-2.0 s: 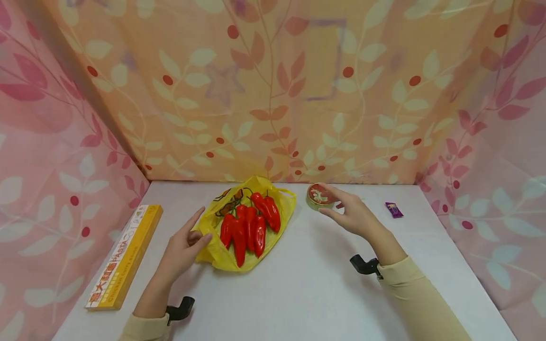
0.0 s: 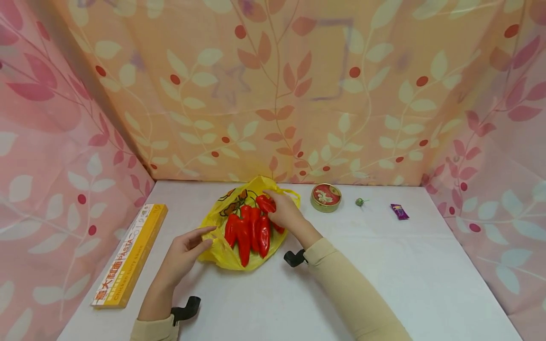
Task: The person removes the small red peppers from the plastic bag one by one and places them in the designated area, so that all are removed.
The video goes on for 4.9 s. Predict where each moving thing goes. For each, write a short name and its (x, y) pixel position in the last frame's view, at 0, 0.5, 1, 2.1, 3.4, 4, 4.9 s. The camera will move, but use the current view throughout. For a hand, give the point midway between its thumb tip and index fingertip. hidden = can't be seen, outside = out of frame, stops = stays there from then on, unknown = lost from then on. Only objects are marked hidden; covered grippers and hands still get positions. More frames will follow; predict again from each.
red pepper: (268, 207) (279, 214) (301, 216) (366, 231) (409, 251) stops
right hand: (263, 204) (274, 203) (298, 204) (364, 219) (406, 239) (407, 237) (361, 212)

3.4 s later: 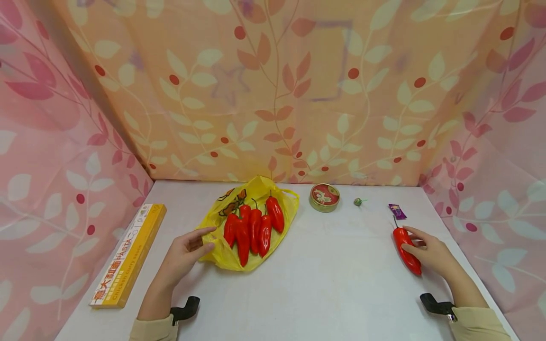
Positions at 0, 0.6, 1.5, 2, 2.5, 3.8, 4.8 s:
red pepper: (275, 214) (275, 214) (275, 214) (275, 214) (275, 214) (276, 215) (294, 229)
right hand: (403, 239) (404, 236) (359, 211) (328, 208) (298, 207) (268, 209) (285, 216)

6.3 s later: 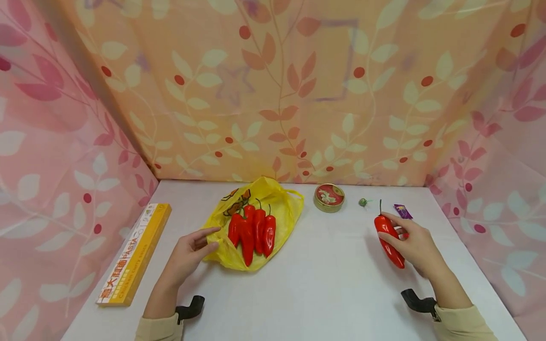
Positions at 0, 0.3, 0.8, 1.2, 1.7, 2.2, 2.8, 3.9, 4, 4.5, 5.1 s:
red pepper: (389, 241) (397, 245) (402, 252) stops
right hand: (381, 226) (392, 230) (396, 239) (395, 240) (395, 239) (384, 227) (360, 220) (311, 224) (308, 225) (288, 222) (270, 222)

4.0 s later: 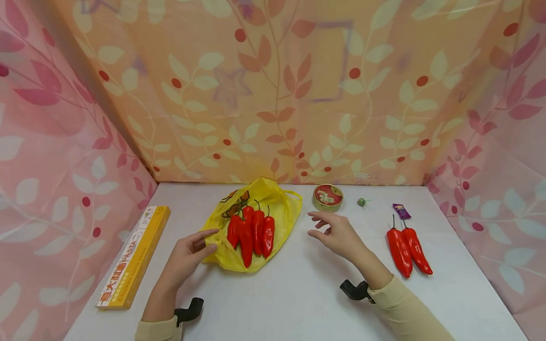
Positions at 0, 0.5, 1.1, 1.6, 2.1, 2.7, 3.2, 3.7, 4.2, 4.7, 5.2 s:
red pepper: (268, 236) (268, 236) (268, 236) (268, 236) (271, 233) (285, 234) (299, 234) (326, 235) (350, 239) (375, 247) (384, 254)
right hand: (306, 225) (286, 222) (268, 222) (261, 227) (266, 224) (276, 223) (291, 221) (318, 220) (347, 223) (369, 232) (380, 239)

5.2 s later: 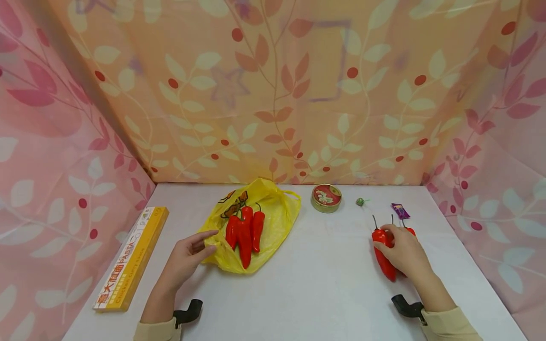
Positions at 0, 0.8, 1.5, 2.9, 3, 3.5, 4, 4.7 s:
right hand: (379, 238) (378, 238) (388, 220) (306, 218) (302, 218) (279, 215) (261, 215) (251, 216)

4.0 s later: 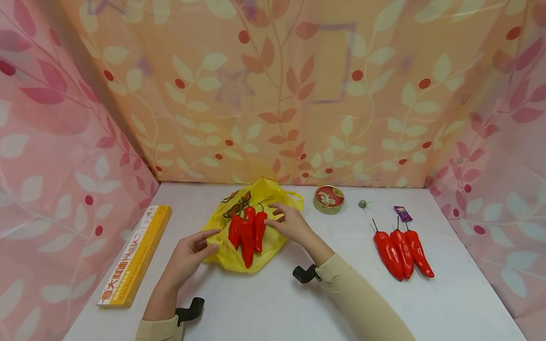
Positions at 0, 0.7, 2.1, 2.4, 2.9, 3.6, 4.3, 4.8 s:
red pepper: (260, 231) (260, 230) (300, 227) (313, 229) (332, 235) (369, 250) (374, 255) (374, 256)
right hand: (264, 215) (254, 215) (288, 212) (302, 213) (322, 219) (361, 233) (369, 241) (368, 243)

